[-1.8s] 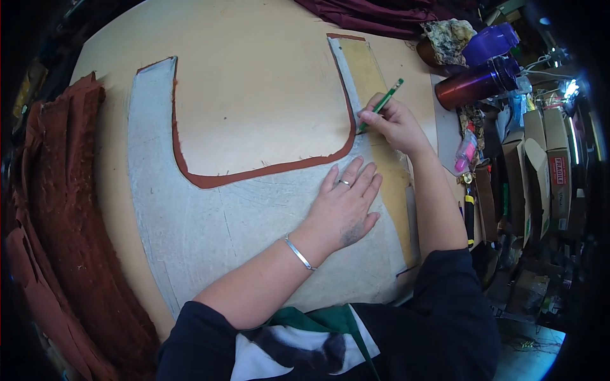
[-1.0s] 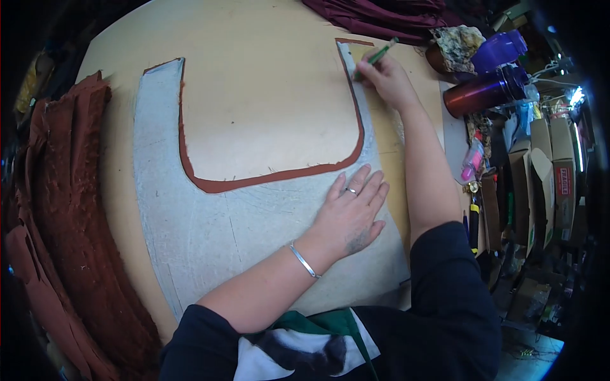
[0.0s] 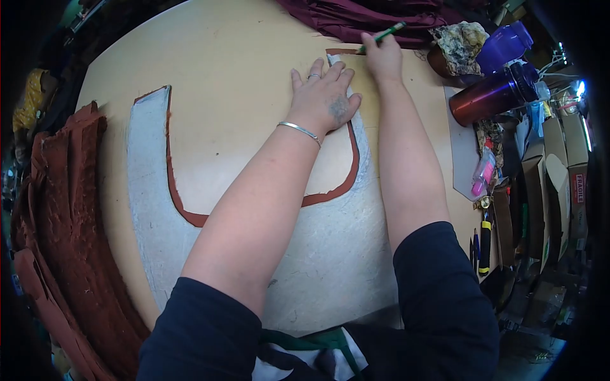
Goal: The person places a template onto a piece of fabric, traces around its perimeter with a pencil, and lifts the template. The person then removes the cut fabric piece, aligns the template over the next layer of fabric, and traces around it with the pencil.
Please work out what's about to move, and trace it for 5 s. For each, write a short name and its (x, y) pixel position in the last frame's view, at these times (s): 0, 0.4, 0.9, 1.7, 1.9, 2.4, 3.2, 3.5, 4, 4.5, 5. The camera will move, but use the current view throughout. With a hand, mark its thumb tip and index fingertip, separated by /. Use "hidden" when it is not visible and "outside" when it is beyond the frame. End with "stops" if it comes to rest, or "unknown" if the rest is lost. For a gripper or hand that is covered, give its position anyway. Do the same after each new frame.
grey template with yellow taped edge: (307, 252) (307, 252) (307, 252) (307, 252) (307, 252) (307, 252) (307, 252) (307, 252) (301, 256) (292, 278) (288, 279)
green pencil: (383, 35) (388, 39) (422, 59) (474, 247) (466, 292) (437, 308) (468, 302) (450, 317) (438, 259) (438, 283) (437, 294)
left hand: (355, 96)/(347, 68) (355, 96)/(348, 69) (356, 96)/(347, 70) (156, 281)/(152, 261) (182, 318)/(173, 300) (372, 341)/(385, 318) (394, 330)/(410, 300) (305, 334)/(306, 321) (169, 307)/(151, 294) (161, 316)/(157, 304) (174, 328)/(165, 316)
right hand: (360, 33)/(368, 39) (359, 33)/(369, 38) (413, 46)/(410, 52) (474, 240)/(463, 246) (467, 287)/(455, 289) (429, 309)/(423, 306) (458, 305)/(456, 302) (435, 321)/(436, 317) (430, 270)/(431, 263) (423, 295)/(426, 280) (421, 308)/(429, 289)

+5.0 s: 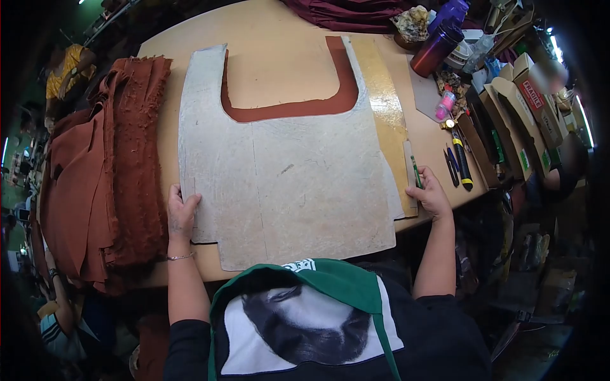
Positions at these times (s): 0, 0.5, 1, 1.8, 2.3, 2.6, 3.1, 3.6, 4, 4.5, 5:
grey template with yellow taped edge: (295, 170) (313, 165) (311, 167) (311, 167) (328, 163) (328, 157) (338, 157) (349, 157) (343, 156) (336, 153) (323, 160)
green pencil: (417, 174) (428, 161) (421, 150) (428, 149) (422, 142) (424, 141) (425, 142) (426, 140) (427, 142) (426, 140) (405, 132)
rust-brown U-necked fabric piece: (289, 110) (289, 110) (289, 110) (299, 110) (216, 161) (202, 173) (45, 261) (147, 367) stops
rust-brown U-necked fabric piece: (91, 176) (91, 176) (91, 176) (91, 176) (91, 176) (91, 176) (91, 176) (91, 176) (91, 176) (83, 201) (82, 186)
left hand: (196, 194)/(191, 186) (199, 185)/(182, 177) (201, 181)/(193, 182) (195, 174)/(191, 175) (199, 178)/(188, 179) (177, 152)/(184, 139) unknown
right hand: (406, 188)/(409, 172) (417, 170)/(423, 164) (407, 152)/(422, 157) (412, 152)/(423, 163) (416, 144)/(429, 145) (417, 143)/(430, 144) (417, 142)/(429, 145) (419, 141)/(431, 144) (418, 143)/(430, 145) (418, 143)/(429, 148) (392, 134)/(400, 132)

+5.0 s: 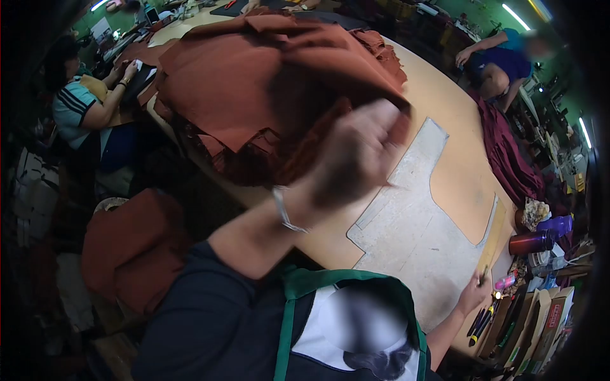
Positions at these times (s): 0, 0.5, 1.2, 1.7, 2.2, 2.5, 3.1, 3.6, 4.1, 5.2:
grey template with yellow taped edge: (426, 248) (430, 291) (430, 291) (430, 291) (430, 291) (430, 291) (430, 291) (477, 273) (507, 282) (524, 300)
green pencil: (483, 277) (488, 271) (474, 289) (481, 289) (487, 289) (491, 289) (427, 314) (488, 287) (523, 315) outside
rust-brown U-necked fabric piece: (305, 76) (422, 219) (446, 236) (469, 219) (541, 160) (465, 202) (426, 238) (429, 234) (429, 234) (432, 262)
left hand: (401, 135)/(396, 133) (419, 283)/(417, 275) (429, 269)/(441, 266) (477, 134)/(482, 127) unknown
right hand: (477, 272)/(480, 275) (466, 267)/(472, 253) (478, 278)/(486, 277) (548, 277)/(550, 260) unknown

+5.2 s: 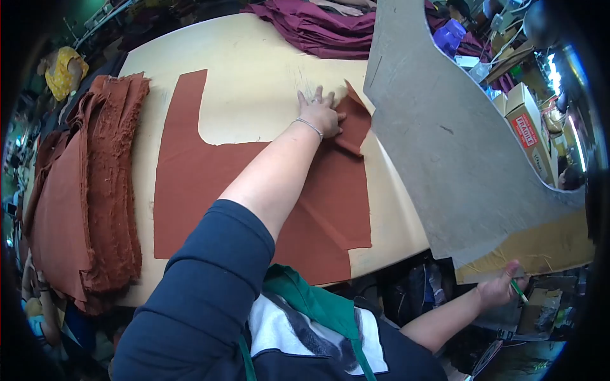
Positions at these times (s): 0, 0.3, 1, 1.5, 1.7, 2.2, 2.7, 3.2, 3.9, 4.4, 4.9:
grey template with yellow taped edge: (462, 162) (464, 167) (468, 199) (212, 257) (189, 238) (199, 213) (206, 217) (243, 221) (249, 227) (243, 214) (257, 209)
green pencil: (518, 290) (518, 307) (519, 335) (510, 220) (425, 173) (373, 155) (367, 160) (363, 163) (370, 170) (401, 205) (393, 177)
rust-brown U-necked fabric piece: (310, 205) (299, 200) (262, 288) stops
left hand: (340, 127)/(341, 114) (336, 110)/(321, 81) (314, 239)/(310, 199) (150, 212)/(156, 195) (125, 209)/(144, 194) (155, 209)/(152, 195) (172, 222)/(149, 198) (176, 224)/(163, 196) (170, 229)/(155, 208) (204, 296)/(183, 277) (169, 261)/(157, 247)
right hand: (515, 264)/(521, 262) (521, 284)/(528, 280) (523, 312)/(531, 309) (491, 213)/(482, 197) (410, 173)/(411, 165) (360, 157)/(362, 155) (358, 164)/(365, 157) (354, 173)/(365, 161) (361, 181)/(375, 158) (389, 212)/(400, 203) (378, 186)/(385, 184)

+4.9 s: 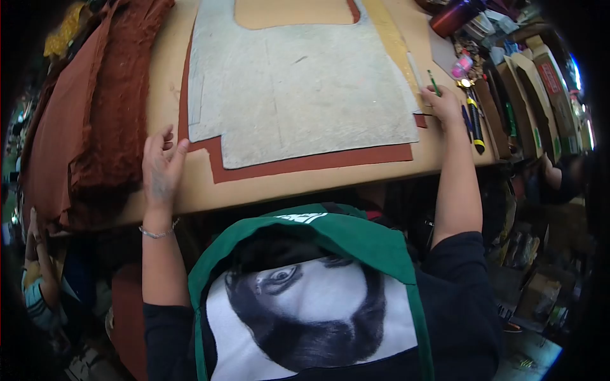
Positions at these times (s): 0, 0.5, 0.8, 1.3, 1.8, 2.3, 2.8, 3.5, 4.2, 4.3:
grey template with yellow taped edge: (303, 76) (297, 73) (298, 56) (305, 40) (305, 82) (296, 83) (292, 85) (284, 87) (296, 94) (297, 95)
green pencil: (435, 84) (448, 77) (444, 84) (437, 94) (430, 103) (423, 94) (421, 95) (417, 92) (425, 87) (425, 88)
left hand: (184, 141)/(171, 127) (232, 187)/(210, 155) (305, 204)/(310, 166) (371, 188)/(360, 145) (260, 193)/(243, 166) (269, 208)/(247, 177) (178, 180)/(171, 156) (181, 102)/(182, 102) (186, 120)/(185, 110) (189, 121)/(186, 107)
right hand: (420, 89)/(426, 91) (429, 84)/(420, 72) (456, 49)/(433, 39) (493, 54)/(463, 35) (418, 108)/(423, 103) (413, 103)/(412, 90) (412, 103)/(415, 88) (410, 101)/(412, 85) (413, 101)/(415, 95) (411, 103)/(416, 95)

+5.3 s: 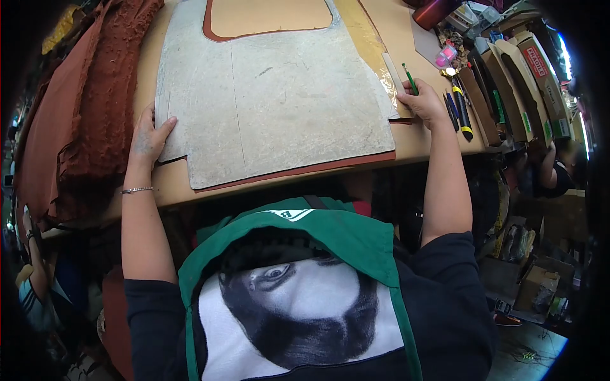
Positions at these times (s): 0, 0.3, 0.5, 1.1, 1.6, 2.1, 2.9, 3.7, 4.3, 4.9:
grey template with yellow taped edge: (276, 88) (276, 88) (276, 88) (262, 89) (265, 81) (267, 82) (281, 88) (265, 80) (275, 71) (269, 64)
green pencil: (411, 80) (410, 80) (411, 81) (412, 82) (409, 84) (408, 85) (437, 126) (414, 110) (407, 104) (408, 88)
left hand: (174, 118)/(161, 101) (175, 119)/(164, 102) (174, 120)/(162, 100) (177, 123)/(159, 104) (172, 132)/(157, 107) (172, 136)/(158, 106) (179, 154)/(174, 128) (161, 152)/(154, 125) (180, 163)/(163, 135) (158, 105)/(150, 103)
right hand: (395, 93)/(401, 89) (396, 98)/(401, 92) (396, 99)/(403, 93) (399, 99)/(404, 93) (398, 100)/(402, 90) (398, 100)/(404, 92) (425, 132)/(431, 121) (406, 126)/(409, 106) (397, 119)/(405, 100) (392, 101)/(399, 96)

